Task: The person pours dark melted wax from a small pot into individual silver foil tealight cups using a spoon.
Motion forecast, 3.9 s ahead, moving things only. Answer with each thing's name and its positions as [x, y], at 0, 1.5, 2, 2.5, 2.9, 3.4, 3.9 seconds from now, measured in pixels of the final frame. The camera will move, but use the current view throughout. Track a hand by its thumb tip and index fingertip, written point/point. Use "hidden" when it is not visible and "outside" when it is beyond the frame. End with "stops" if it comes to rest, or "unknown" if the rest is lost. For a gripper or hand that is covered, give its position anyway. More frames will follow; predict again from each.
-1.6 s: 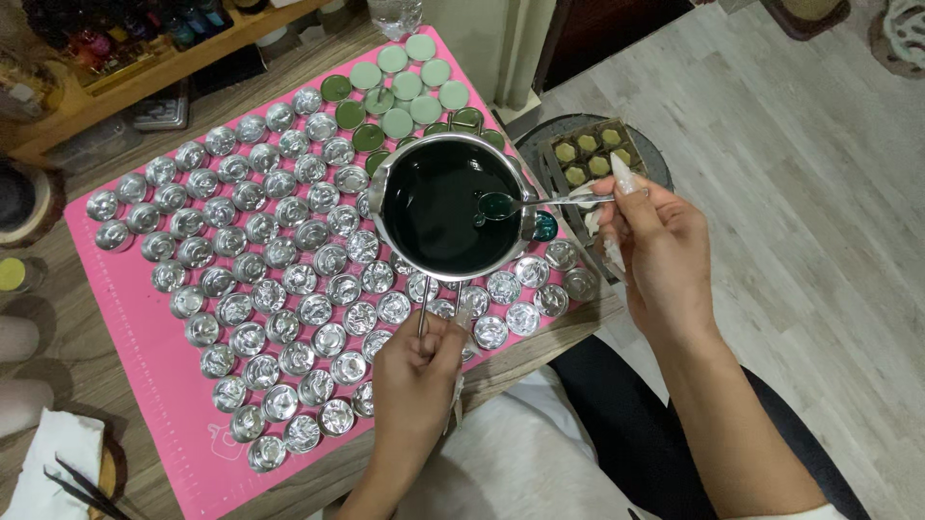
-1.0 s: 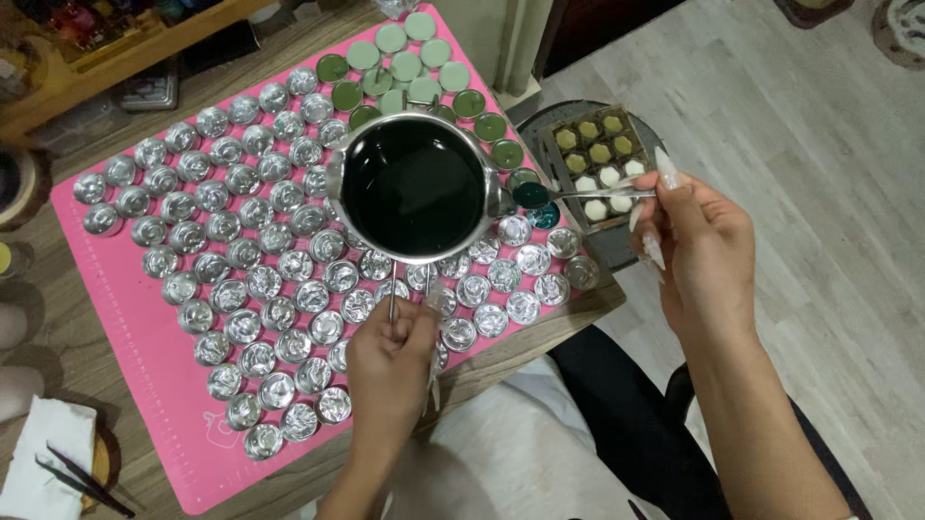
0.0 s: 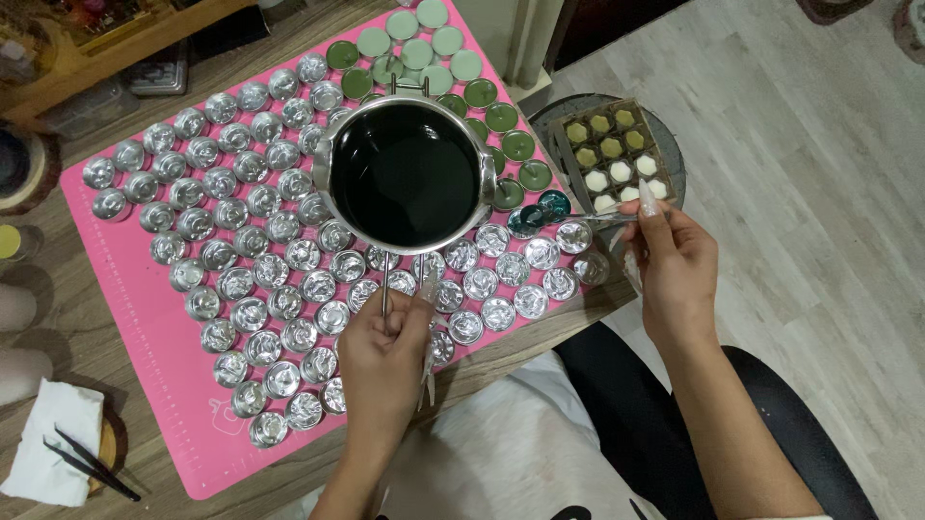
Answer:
small steel melting pot: [405, 175] [441, 185] [435, 188] [407, 180] [408, 181] [420, 186] [431, 186]
metal spoon: [581, 217] [519, 186] [548, 183] [582, 208] [578, 218] [518, 186] [521, 192]
left hand: [427, 296]/[420, 328] [451, 310]/[447, 338] [446, 312]/[440, 341] [423, 307]/[423, 328] [425, 308]/[422, 332] [434, 312]/[433, 332] [442, 309]/[438, 338]
right hand: [650, 200]/[622, 209] [578, 164]/[551, 177] [636, 161]/[606, 172] [659, 190]/[625, 199] [623, 220]/[606, 219] [582, 171]/[556, 177] [599, 170]/[571, 183]

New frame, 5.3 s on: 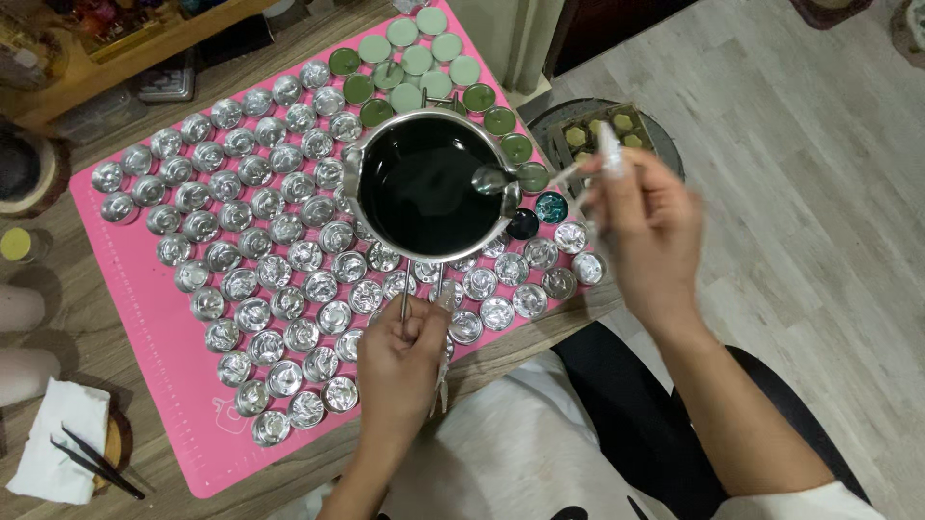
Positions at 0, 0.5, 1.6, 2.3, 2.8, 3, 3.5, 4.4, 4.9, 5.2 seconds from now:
metal spoon: [535, 175] [530, 192] [579, 216] [568, 218] [557, 222] [556, 220] [588, 189] [532, 193] [580, 203] [584, 213]
right hand: [613, 166]/[584, 175] [602, 164]/[577, 177] [622, 218]/[604, 216] [610, 211]/[590, 211] [582, 229]/[572, 218] [583, 224]/[572, 213] [641, 184]/[617, 187] [605, 166]/[580, 179] [664, 182]/[633, 190] [638, 203]/[613, 209]

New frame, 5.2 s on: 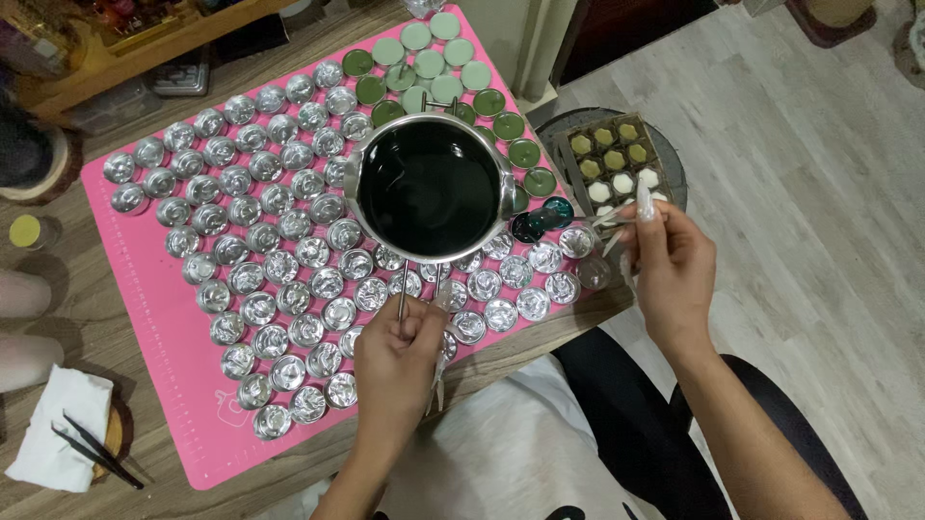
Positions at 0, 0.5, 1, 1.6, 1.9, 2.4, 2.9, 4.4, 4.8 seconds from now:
small steel melting pot: [429, 188] [428, 186] [428, 186] [434, 186] [450, 182] [477, 178] [450, 168] [466, 175] [453, 172]
metal spoon: [590, 218] [570, 226] [563, 228] [593, 179] [536, 194] [567, 187] [608, 204] [567, 178] [616, 195]
left hand: [438, 309]/[437, 329] [435, 312]/[432, 335] [437, 311]/[433, 334] [444, 311]/[443, 330] [458, 303]/[451, 329] [477, 297]/[470, 323] [459, 285]/[452, 313] [470, 295]/[465, 318] [461, 292]/[460, 311]
right hand: [644, 209]/[618, 215] [611, 227]/[592, 229] [592, 235]/[580, 226] [683, 183]/[653, 187] [593, 174]/[571, 183] [647, 168]/[621, 177] [696, 184]/[663, 194] [649, 158]/[623, 169] [698, 176]/[670, 188]

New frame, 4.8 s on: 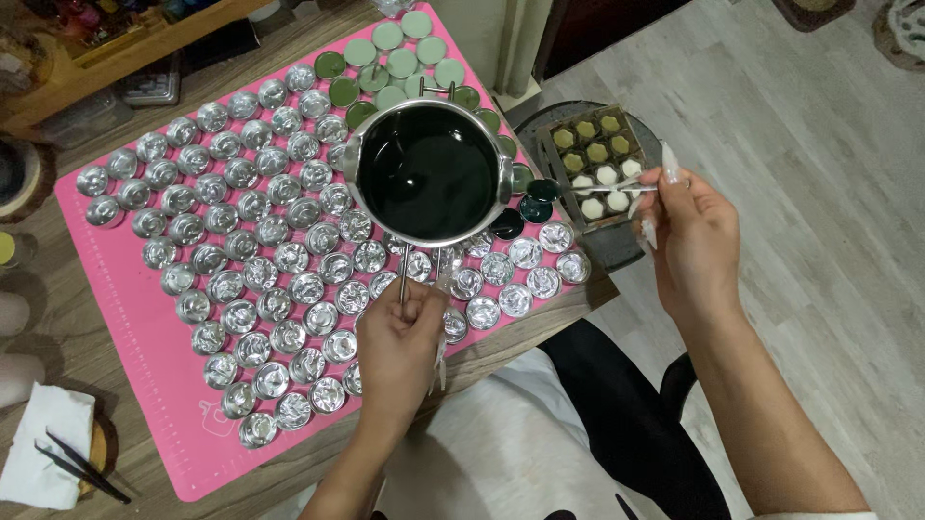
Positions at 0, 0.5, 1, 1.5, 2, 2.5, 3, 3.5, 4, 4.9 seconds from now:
small steel melting pot: [428, 172] [423, 172] [432, 174] [438, 178] [429, 177] [427, 175] [436, 179] [429, 179] [410, 183] [382, 210]
metal spoon: [593, 189] [589, 200] [523, 174] [540, 175] [594, 192] [596, 176] [520, 184] [583, 179] [591, 193] [465, 209]
left hand: [441, 293]/[440, 312] [438, 291]/[436, 315] [444, 295]/[442, 319] [448, 295]/[442, 323] [441, 292]/[431, 325] [442, 295]/[431, 324] [447, 295]/[437, 326] [441, 299]/[432, 326] [423, 309]/[424, 325] [403, 328]/[396, 359]
right hand: [672, 167]/[645, 181] [641, 194]/[619, 202] [580, 154]/[557, 165] [621, 156]/[596, 163] [667, 176]/[641, 186] [670, 164]/[639, 174] [578, 156]/[555, 167] [669, 161]/[641, 175] [653, 184]/[628, 195] [505, 179]/[488, 194]

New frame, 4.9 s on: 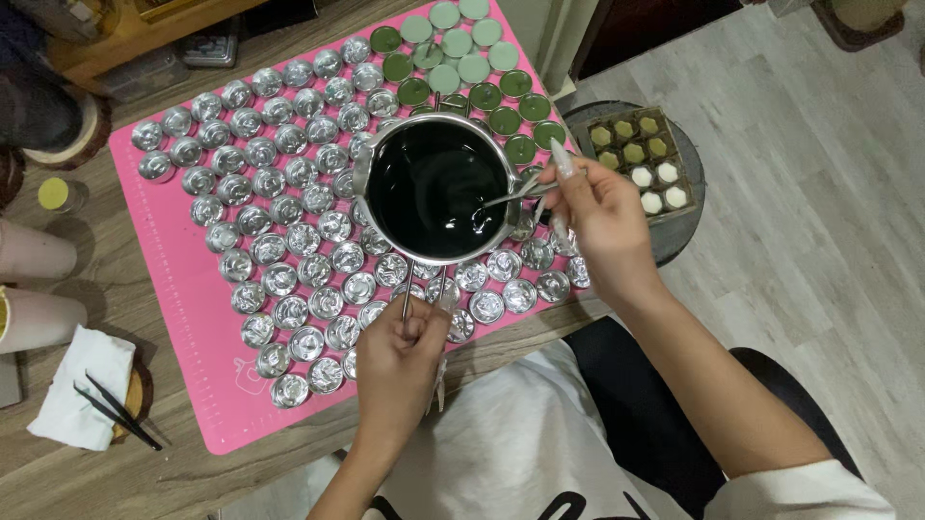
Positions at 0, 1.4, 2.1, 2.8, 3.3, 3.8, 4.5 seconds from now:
metal spoon: [517, 196] [553, 174] [547, 191] [575, 214] [521, 194] [563, 193] [579, 186]
right hand: [563, 170]/[542, 183] [640, 161]/[610, 168] [626, 165]/[602, 178] [620, 212]/[602, 213] [571, 169]/[546, 183] [645, 169]/[620, 178] [644, 177]/[622, 183]

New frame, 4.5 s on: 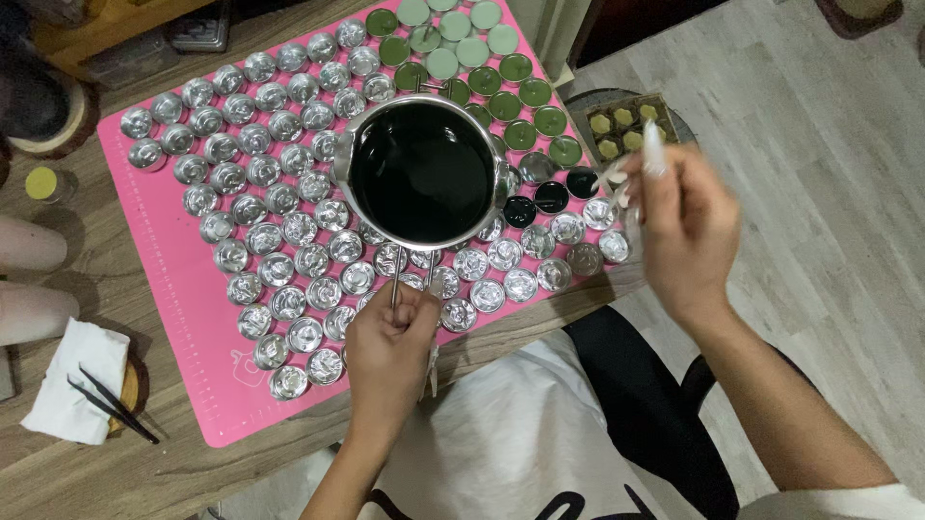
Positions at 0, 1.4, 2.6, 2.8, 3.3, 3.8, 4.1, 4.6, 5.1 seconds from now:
metal spoon: [584, 170] [575, 204] [587, 204] [590, 196] [596, 191] [581, 204] [582, 206] [584, 202] [596, 190]
right hand: [651, 160]/[628, 166] [623, 199]/[607, 204] [618, 194]/[615, 196] [623, 190]/[613, 193] [626, 181]/[622, 178] [602, 220]/[594, 205] [600, 224]/[592, 206] [612, 220]/[601, 204] [639, 200]/[625, 189]

